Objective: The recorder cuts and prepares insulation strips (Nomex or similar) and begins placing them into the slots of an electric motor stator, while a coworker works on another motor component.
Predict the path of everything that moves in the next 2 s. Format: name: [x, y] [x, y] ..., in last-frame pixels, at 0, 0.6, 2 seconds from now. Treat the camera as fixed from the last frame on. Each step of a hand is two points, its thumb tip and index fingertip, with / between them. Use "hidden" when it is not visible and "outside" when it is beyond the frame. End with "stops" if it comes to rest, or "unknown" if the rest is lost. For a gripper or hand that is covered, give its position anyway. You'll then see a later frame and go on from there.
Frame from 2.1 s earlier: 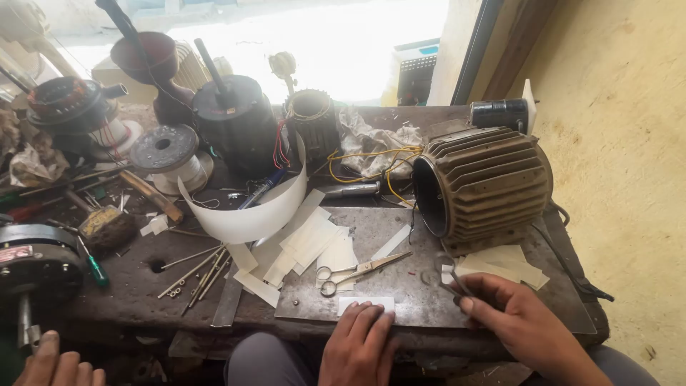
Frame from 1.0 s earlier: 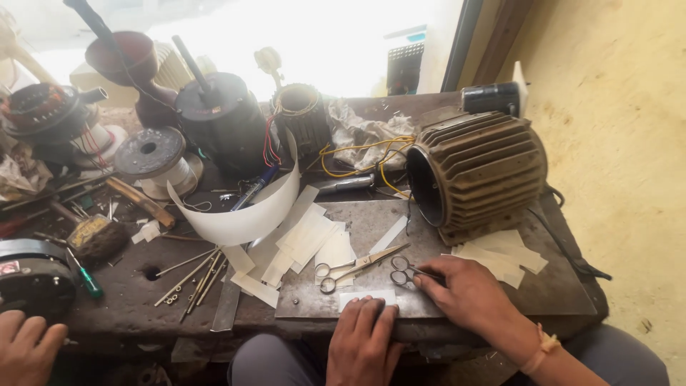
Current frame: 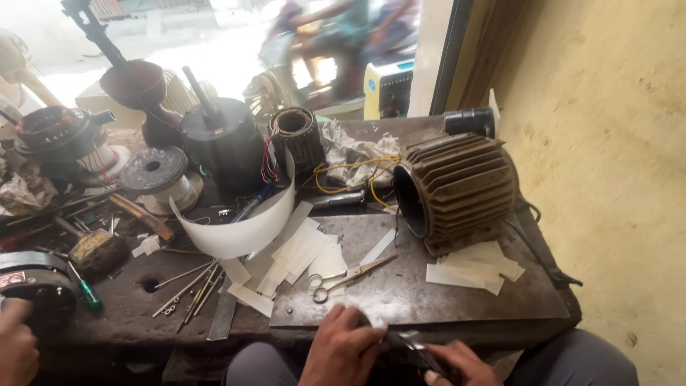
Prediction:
dark-handled scissors: [416, 347] [440, 337] [421, 291]
white insulation strip: [375, 321] [399, 315] [370, 308]
left hand: [384, 349]/[382, 330] [380, 323]/[392, 297] [400, 354]/[383, 304]
right hand: [431, 374]/[426, 347] [409, 361]/[416, 363] [423, 300]/[418, 286]

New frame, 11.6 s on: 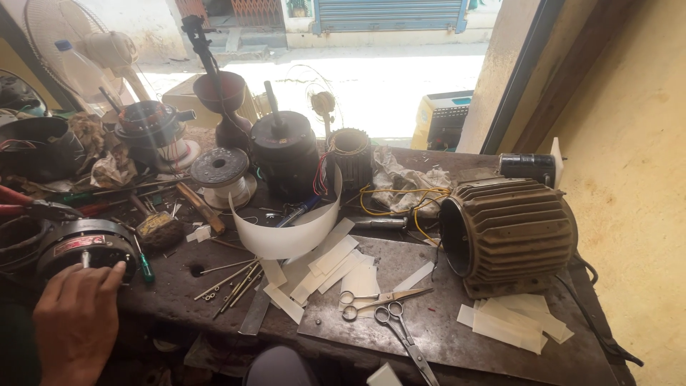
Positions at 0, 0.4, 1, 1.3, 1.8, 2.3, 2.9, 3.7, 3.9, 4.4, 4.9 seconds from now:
dark-handled scissors: [407, 341] [407, 341] [407, 341] [425, 316] [489, 317] [439, 322] [442, 314] [423, 368] [423, 373] outside [471, 379]
white insulation strip: [384, 376] [385, 377] outside outside [387, 326] [393, 332] [399, 334] [409, 346] [411, 348] [418, 356] [431, 371]
left hand: [116, 283]/[119, 267] [99, 286]/[95, 286] [118, 281]/[109, 286] [106, 311]/[110, 295] [408, 350]/[407, 340] outside/[410, 343] outside/[411, 339] outside/[416, 330] outside/[417, 332] [405, 385]/[411, 351] [174, 238]/[184, 235]

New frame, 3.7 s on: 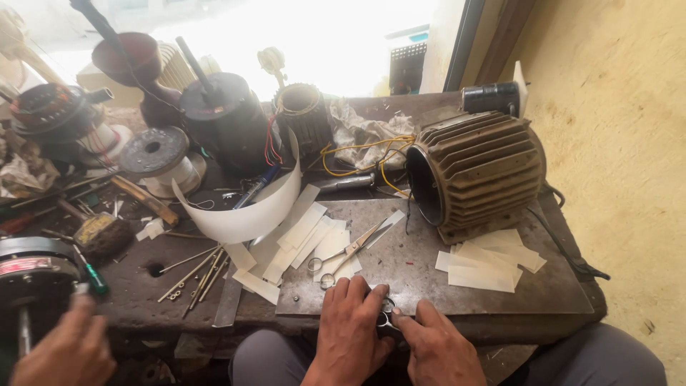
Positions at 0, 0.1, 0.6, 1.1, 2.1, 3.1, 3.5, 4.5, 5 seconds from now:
dark-handled scissors: [392, 322] [393, 327] [403, 336] [442, 317] [424, 284] [408, 298] [404, 322] [399, 294] [399, 294]
white insulation strip: [378, 302] [380, 304] [387, 311] [404, 318] [374, 293] hidden hidden hidden hidden
left hand: [389, 341]/[382, 287] [386, 341]/[383, 289] [377, 341]/[379, 307] [106, 238]/[116, 232] [400, 327]/[395, 303] [401, 343]/[390, 275] [398, 344]/[398, 287] [56, 259]/[80, 245] [46, 298]/[40, 270]
right hand: [417, 337]/[392, 309] [418, 342]/[394, 315] [440, 353]/[419, 322] [416, 339]/[420, 330] [421, 289]/[422, 278] [431, 321]/[411, 294] [428, 339]/[407, 315] unknown

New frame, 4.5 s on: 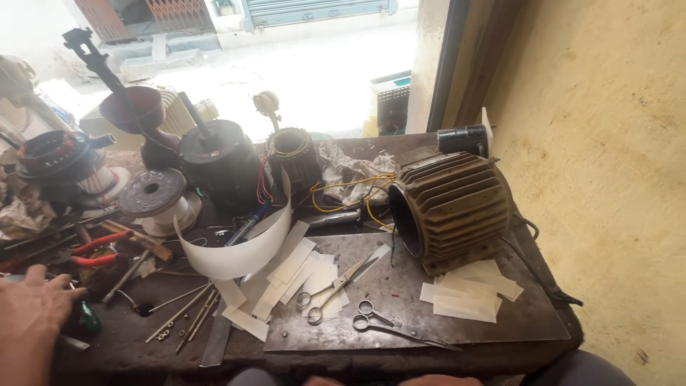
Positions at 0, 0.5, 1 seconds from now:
left hand: [54, 306]/[78, 291] [43, 346]/[40, 317] [10, 381]/[23, 360]

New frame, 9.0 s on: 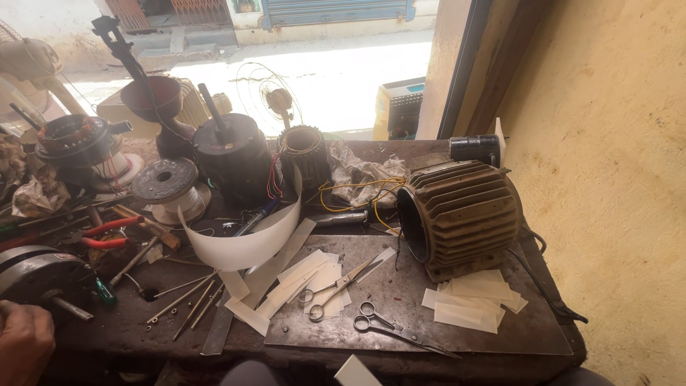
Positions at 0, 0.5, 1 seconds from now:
left hand: [26, 327]/[22, 312] [35, 322]/[27, 319] [348, 384]/[341, 380]

